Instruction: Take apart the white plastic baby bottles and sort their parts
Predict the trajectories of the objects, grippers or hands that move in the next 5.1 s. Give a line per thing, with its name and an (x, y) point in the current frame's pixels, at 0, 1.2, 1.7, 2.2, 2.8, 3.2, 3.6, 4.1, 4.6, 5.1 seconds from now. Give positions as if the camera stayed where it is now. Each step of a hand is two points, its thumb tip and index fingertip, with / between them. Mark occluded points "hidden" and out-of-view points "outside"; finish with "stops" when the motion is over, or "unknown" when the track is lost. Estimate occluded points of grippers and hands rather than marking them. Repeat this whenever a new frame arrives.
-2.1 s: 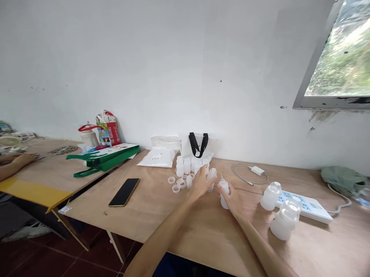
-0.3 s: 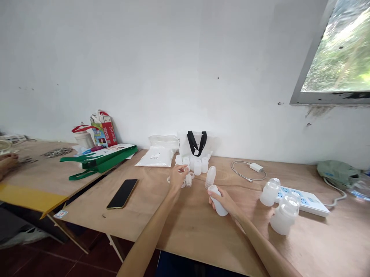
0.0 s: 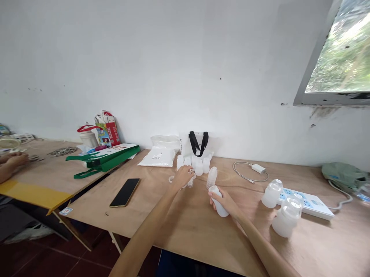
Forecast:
white plastic baby bottle: (220, 202) (219, 201) (219, 202) (220, 202) (223, 191) (223, 190) (222, 191) (222, 191) (222, 191) (214, 193)
stack of clear bottle nipples: (191, 182) (191, 178) (195, 179) (199, 180) (202, 179) stops
left hand: (193, 173)/(194, 170) (192, 183)/(191, 174) unknown
right hand: (209, 192)/(211, 195) (209, 191)/(212, 195) (209, 192)/(211, 195) (209, 192)/(212, 195) (217, 186)/(219, 184) (218, 185)/(220, 183) (217, 185)/(218, 183) (217, 185)/(218, 183) (216, 186)/(218, 184) (211, 198)/(210, 190)

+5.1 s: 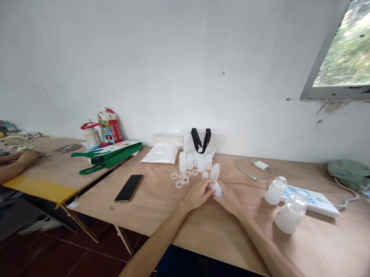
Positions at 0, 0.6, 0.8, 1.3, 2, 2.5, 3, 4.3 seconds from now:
white plastic baby bottle: (217, 189) (210, 186) (214, 184) (228, 173) (213, 165) stops
white plastic baby bottle: (274, 193) (274, 193) (274, 193) (274, 193) (274, 193) (251, 197) (229, 201) (220, 190)
white bottle collar ring: hidden hidden hidden hidden hidden hidden (226, 193) (215, 184)
clear bottle cap: (280, 182) (280, 182) (280, 182) (280, 182) (280, 182) (251, 186) (224, 190) (189, 130)
left hand: (215, 191)/(215, 183) (210, 184)/(209, 181) (192, 174)/(194, 181) (187, 178)/(187, 175) (188, 179)/(189, 177) (185, 174)/(185, 182) (187, 184)/(194, 179) (195, 126)/(195, 130)
right hand: (213, 194)/(212, 187) (214, 190)/(209, 180) (221, 187)/(217, 178) (226, 173)/(232, 168) (224, 179)/(220, 172) unknown

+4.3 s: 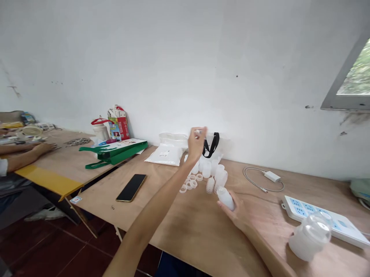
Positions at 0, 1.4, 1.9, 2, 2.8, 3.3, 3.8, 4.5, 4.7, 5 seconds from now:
white plastic baby bottle: (227, 200) (228, 213) (220, 203) (222, 200) (221, 197) (223, 195) (233, 199) stops
white bottle collar ring: (222, 193) (221, 195) (213, 194) (215, 192) (211, 192) (203, 186) (206, 180) (210, 172) (209, 176) (209, 177)
clear bottle cap: (198, 133) (224, 173) stops
left hand: (206, 129)/(205, 134) (225, 197)/(228, 191) (218, 191)/(214, 194) (216, 191)/(219, 193) (213, 190)/(214, 193) (206, 181)/(206, 185) (211, 196)/(210, 196) (214, 173)/(214, 174) (214, 176)/(214, 177) (214, 177)/(214, 177)
right hand: (219, 201)/(221, 196) (224, 197)/(217, 205) (215, 203)/(216, 196) (216, 201)/(216, 193) (218, 200)/(217, 190) (219, 198)/(219, 190) (228, 190)/(228, 187) stops

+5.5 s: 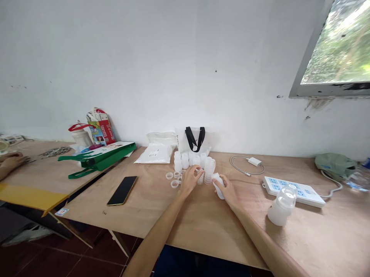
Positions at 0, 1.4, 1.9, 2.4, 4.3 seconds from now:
white plastic baby bottle: (219, 186) (209, 182) (225, 173) (218, 163) (211, 158)
white plastic baby bottle: (279, 212) (279, 212) (279, 212) (279, 212) (221, 190)
white bottle collar ring: (198, 172) hidden (187, 179) stops
clear bottle cap: (286, 196) (286, 196) (286, 196) (286, 196) (215, 171)
left hand: (203, 171)/(202, 170) (195, 174)/(197, 177) (182, 176)/(182, 173) (182, 176)/(183, 174) (223, 186)/(216, 174)
right hand: (214, 179)/(215, 177) (217, 188)/(207, 179) (223, 175)/(228, 168) (217, 169)/(219, 164) (232, 171)/(226, 175)

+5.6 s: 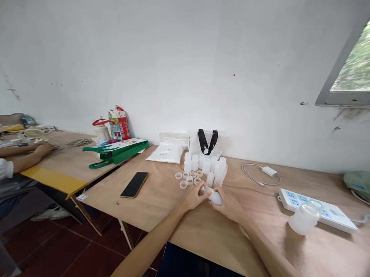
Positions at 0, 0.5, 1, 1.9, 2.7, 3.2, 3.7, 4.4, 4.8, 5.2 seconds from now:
white plastic baby bottle: (216, 198) (217, 196) (214, 195) (236, 189) stops
white collar ring with nipple: (209, 192) (210, 190) (208, 191) (203, 183) (213, 189) stops
clear bottle cap: (205, 189) (206, 188) (205, 190) (201, 181) (208, 188) stops
left hand: (211, 192)/(208, 191) (210, 190)/(209, 190) (206, 182)/(197, 193) (207, 184)/(207, 179) (212, 191)/(214, 185) (212, 191)/(214, 185) (211, 194)/(214, 186) (212, 193)/(216, 186) (212, 190)/(212, 188) (212, 191)/(213, 189)
right hand: (212, 202)/(213, 196) (213, 200)/(214, 194) (214, 197)/(212, 189) (233, 182)/(242, 178) (215, 193)/(215, 196) (216, 193)/(215, 198) (217, 195)/(217, 200) (218, 189)/(215, 193) (213, 193)/(214, 198) (214, 195)/(215, 199)

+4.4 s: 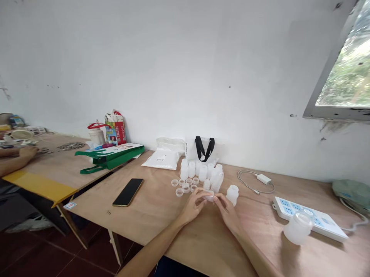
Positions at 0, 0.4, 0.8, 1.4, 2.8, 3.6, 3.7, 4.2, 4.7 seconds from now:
white collar ring with nipple: (210, 197) (210, 198) (210, 200) (209, 204) (216, 198) (205, 208) stops
clear bottle cap: (206, 196) (204, 196) (205, 198) (203, 202) (194, 191) (208, 167) (215, 165) (220, 169) (219, 169)
left hand: (209, 201)/(212, 194) (208, 198)/(209, 196) (208, 199)/(210, 197) (207, 204)/(208, 203) (198, 195)/(195, 188) (212, 170)/(209, 165) (220, 169)/(217, 163) (220, 177)/(216, 170) (223, 177)/(218, 169)
right hand: (215, 197)/(211, 201) (209, 201)/(211, 206) (211, 203)/(212, 207) (211, 208)/(212, 212) (218, 202)/(218, 204) (211, 212)/(209, 208) (212, 212)/(209, 208) (218, 205)/(211, 201) (218, 202)/(214, 197)

